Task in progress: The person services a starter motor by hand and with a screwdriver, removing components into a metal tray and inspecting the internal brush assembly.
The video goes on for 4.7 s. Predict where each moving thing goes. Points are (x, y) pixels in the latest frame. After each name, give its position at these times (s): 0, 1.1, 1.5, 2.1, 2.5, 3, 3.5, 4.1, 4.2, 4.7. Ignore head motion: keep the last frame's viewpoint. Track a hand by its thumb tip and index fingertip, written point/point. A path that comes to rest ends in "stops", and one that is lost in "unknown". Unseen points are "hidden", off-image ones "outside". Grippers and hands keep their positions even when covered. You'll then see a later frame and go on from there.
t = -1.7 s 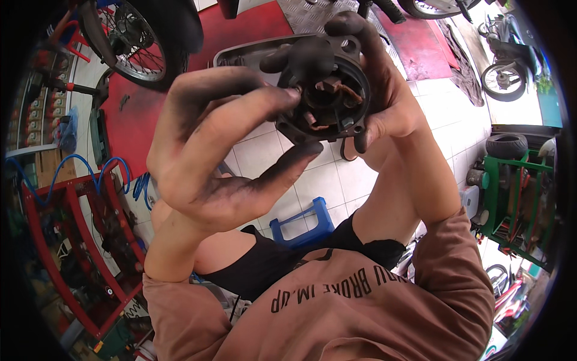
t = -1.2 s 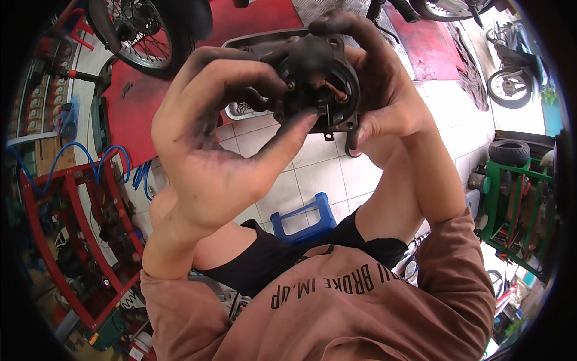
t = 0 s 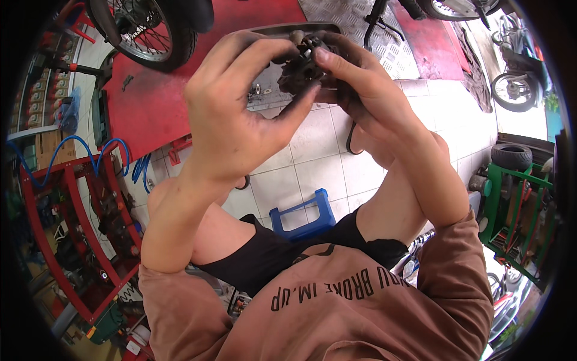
starter motor brush housing: (307, 69) (286, 77) (274, 68) (324, 69) (345, 52) (353, 56) (354, 56) (354, 46) (364, 46) (356, 52)
small black terminal connector: hidden hidden hidden hidden hidden hidden (260, 89) (261, 86) (264, 86) (290, 82)
left hand: (299, 82)/(293, 48) (268, 55)/(272, 48) (237, 40)/(241, 32) (257, 48)/(256, 49) (254, 83)/(249, 76) (256, 89)/(247, 82) (263, 92)/(261, 84) (265, 91)/(262, 84) (266, 91)/(264, 84) (294, 86)/(291, 75)
right hand: (317, 53)/(307, 43) (291, 69)/(290, 49) (275, 65)/(269, 43) (340, 48)/(329, 33) (363, 34)/(355, 21) (371, 35)/(363, 20) (370, 38)/(364, 22) (373, 33)/(368, 12) (378, 32)/(373, 12) (372, 36)/(366, 16)

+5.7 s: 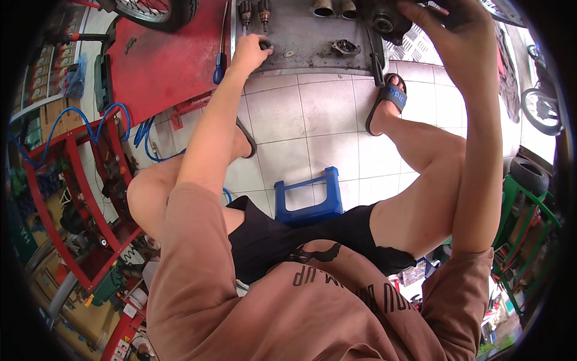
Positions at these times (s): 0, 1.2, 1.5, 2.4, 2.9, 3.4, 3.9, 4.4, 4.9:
starter motor brush housing: (386, 18) (326, 65) (329, 61) (314, 80) (317, 100) (306, 88) (320, 78) (338, 86) (328, 73)
small black terminal connector: (265, 44) outside (286, 1) (295, 18) outside (262, 18) (290, 21) (313, 31) (310, 22)
left hand: (271, 50)/(268, 42) outside (260, 14)/outside (288, 34)/outside (172, 8)/outside (245, 54)/outside (269, 53)/outside (264, 48)/(278, 3) (260, 34)/(279, 3)
right hand: (400, 16)/outside (347, 47)/(335, 5) (352, 47)/(340, 3) (344, 66)/(328, 15) (364, 117)/(377, 93) (351, 84)/(336, 28) (333, 74)/outside (336, 71)/outside (327, 57)/outside

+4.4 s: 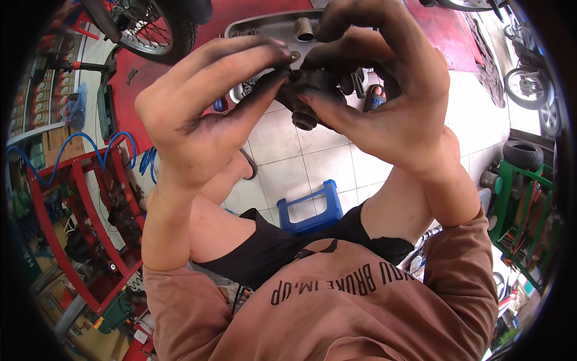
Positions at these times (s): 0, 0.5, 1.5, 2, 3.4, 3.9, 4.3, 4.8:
starter motor brush housing: (311, 95) (307, 89) (299, 77) (302, 76) (248, 66) (242, 76) (237, 72) (245, 76)
small black terminal connector: (294, 61) (291, 55) (292, 53) (288, 70) (302, 67) (298, 73) (291, 69) (295, 73)
left hand: (263, 76)/(270, 46) (258, 67)/(270, 45) (271, 62)/(273, 38) (248, 77)/(257, 59) (242, 66)/(235, 39) (258, 73)/(251, 45) (252, 71)/(241, 44) (251, 74)/(250, 55)
right hand: (310, 86)/(324, 17) (304, 78)/(318, 16) (309, 73)/(323, 13) (307, 80)/(307, 31) (309, 71)/(309, 68) (305, 77)/(307, 69) (298, 81)/(299, 52) (294, 96)/(298, 59)

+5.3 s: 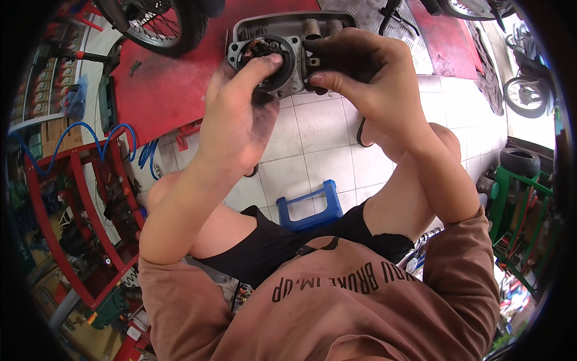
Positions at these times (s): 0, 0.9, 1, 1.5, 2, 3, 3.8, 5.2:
starter motor brush housing: (267, 64) (239, 48) (227, 45) (169, 62) (170, 66) (171, 73) (164, 78) (116, 111)
small black terminal connector: (310, 63) (267, 34) (257, 29) hidden hidden hidden hidden (129, 91)
black-handled screwdriver: hidden (358, 80) (358, 80) (364, 65) (372, 60) (333, 73) (308, 86) (190, 91)
blue-handled screwdriver: (219, 88) (219, 88) (219, 88) (219, 88) (219, 88) (219, 88) (219, 88) (222, 75)
left hand: (264, 56)/(272, 50) (226, 33)/(235, 33) (211, 32)/(221, 31) (146, 35)/(142, 32) (141, 47)/(139, 41) (155, 54)/(163, 51) (140, 72)/(156, 63) (96, 113)/(104, 102)
right hand: (312, 80)/(311, 50) (333, 32)/(330, 2) (335, 30)/(332, 5) (361, 82)/(368, 68) (369, 71)/(377, 58) (360, 80)/(364, 69) (330, 88)/(333, 77) (213, 89)/(221, 86)

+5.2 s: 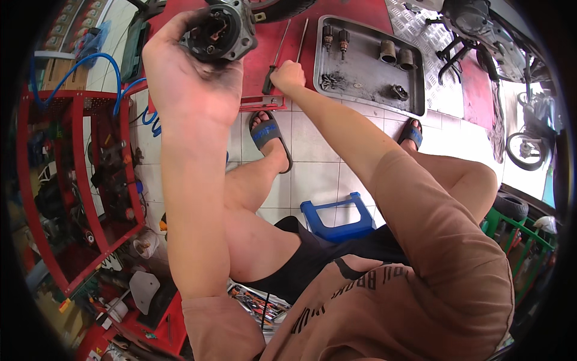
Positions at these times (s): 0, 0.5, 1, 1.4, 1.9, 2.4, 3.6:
starter motor brush housing: (219, 32) (236, 31) (251, 13) (304, 17) (311, 21) (306, 25) (318, 31)
blue-handled screwdriver: (298, 60) (300, 57) (402, 80) (388, 103) (385, 98) hidden (400, 92)
left hand: (187, 18)/(204, 11) (217, 11)/(227, 9) outside outside outside outside outside
right hand: (276, 70)/(283, 71) (292, 70)/(302, 57) (416, 92)/(416, 82) (403, 108)/(407, 103) (400, 105)/(404, 99) unknown

